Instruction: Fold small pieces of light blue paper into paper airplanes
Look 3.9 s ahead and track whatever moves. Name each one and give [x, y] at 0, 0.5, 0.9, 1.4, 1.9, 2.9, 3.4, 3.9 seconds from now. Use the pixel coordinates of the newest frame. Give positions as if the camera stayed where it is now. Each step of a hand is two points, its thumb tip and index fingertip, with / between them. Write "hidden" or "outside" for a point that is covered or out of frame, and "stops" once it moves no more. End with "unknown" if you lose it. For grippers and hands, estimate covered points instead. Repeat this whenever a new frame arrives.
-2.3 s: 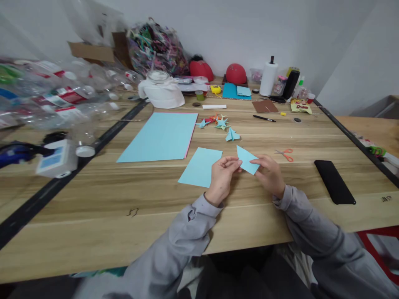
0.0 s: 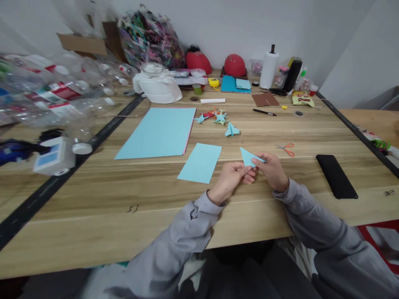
left hand: [255, 167]/[254, 171] [251, 174]/[254, 171] [257, 168]/[254, 173] [257, 169]/[252, 175] [260, 173]/[254, 175] [255, 164]/[251, 174] stops

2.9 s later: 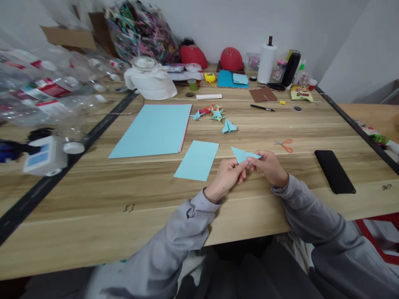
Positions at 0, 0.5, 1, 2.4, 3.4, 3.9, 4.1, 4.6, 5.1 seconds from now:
right hand: [245, 159]/[250, 163] [244, 159]/[251, 164] [251, 151]/[251, 164] [243, 162]/[253, 165] [245, 163]/[248, 157] [245, 163]/[249, 156] [245, 162]/[250, 156] [253, 153]/[251, 148] [256, 150]/[255, 145]

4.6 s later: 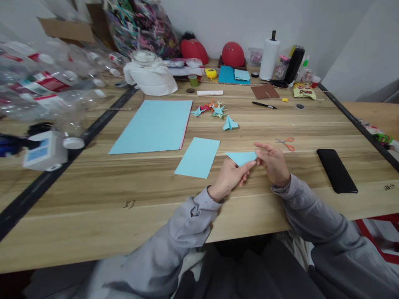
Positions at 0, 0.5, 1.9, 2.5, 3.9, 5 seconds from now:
folded light blue paper: [241, 158] [246, 155] [236, 147] [236, 147] [247, 152] [248, 154]
left hand: [257, 161]/[249, 170] [258, 162]/[251, 172] [244, 151]/[241, 162] [244, 150]/[241, 162] [249, 154]/[243, 163] [248, 153]/[244, 155]
right hand: [254, 151]/[253, 145] [258, 148]/[257, 143] [257, 147]/[250, 150] [256, 152]/[248, 151] [258, 146]/[256, 159] [249, 156]/[248, 159]

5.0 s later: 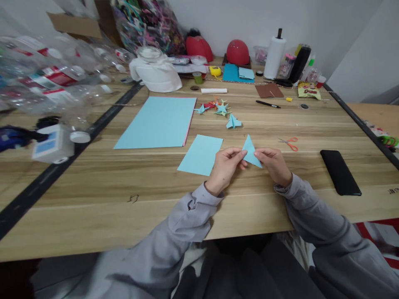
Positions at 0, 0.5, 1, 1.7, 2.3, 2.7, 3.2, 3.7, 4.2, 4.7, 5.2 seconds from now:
folded light blue paper: [251, 153] [248, 168] [244, 170] [250, 147] [250, 146] [246, 153] [249, 160] stops
left hand: [251, 152]/[247, 154] [252, 155]/[247, 155] [242, 146]/[239, 161] [249, 151]/[243, 161] [252, 151]/[244, 146] [252, 149]/[250, 153] [253, 150]/[254, 153] [252, 149]/[252, 154] [256, 155]/[256, 153] [259, 159]/[260, 154] [254, 159]/[253, 152]
right hand: [252, 155]/[251, 158] [244, 169]/[251, 170] [243, 173]/[249, 173] [247, 160]/[253, 159] [250, 156]/[253, 161] [246, 163]/[249, 168] [246, 159]/[250, 166] [247, 158]/[251, 165] [249, 156]/[253, 165] [251, 152]/[254, 162] [254, 156]/[254, 157]

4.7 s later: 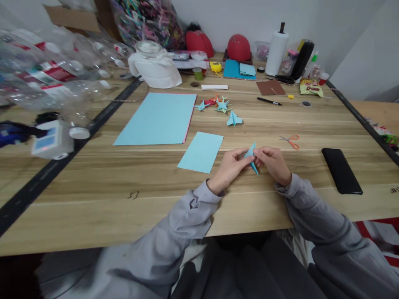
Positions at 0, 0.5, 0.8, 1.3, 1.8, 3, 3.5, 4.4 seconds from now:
left hand: [260, 157]/[260, 152] [254, 157]/[254, 150] [258, 165]/[256, 150] [252, 160]/[254, 150] [251, 157]/[251, 144] [248, 147]/[247, 147] [249, 150]/[251, 148] [252, 152]/[249, 154]
right hand: [252, 150]/[255, 160] [254, 154]/[255, 155] [252, 157]/[254, 160] [252, 157]/[251, 155] [257, 154]/[251, 149] [255, 148]/[254, 146] [252, 151]/[255, 151] [250, 155]/[252, 157]

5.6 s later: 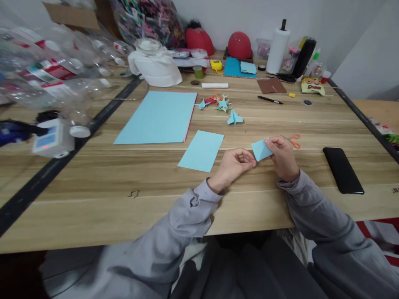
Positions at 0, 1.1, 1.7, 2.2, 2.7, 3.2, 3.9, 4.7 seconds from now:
folded light blue paper: [261, 149] [253, 161] [258, 161] [259, 159] [253, 154] [246, 147] [249, 157] [244, 161]
left hand: [261, 165]/[253, 159] [255, 152]/[254, 156] [258, 156]/[253, 162] [257, 152]/[247, 160] [254, 152]/[249, 158] [248, 145]/[241, 151] [256, 155]/[245, 158] [249, 148]/[246, 153]
right hand: [263, 140]/[265, 144] [253, 153]/[256, 154] [255, 149]/[258, 153] [257, 146]/[259, 151] [254, 147]/[257, 153] [259, 142]/[261, 150] [244, 166]/[252, 155] [247, 161]/[244, 152]

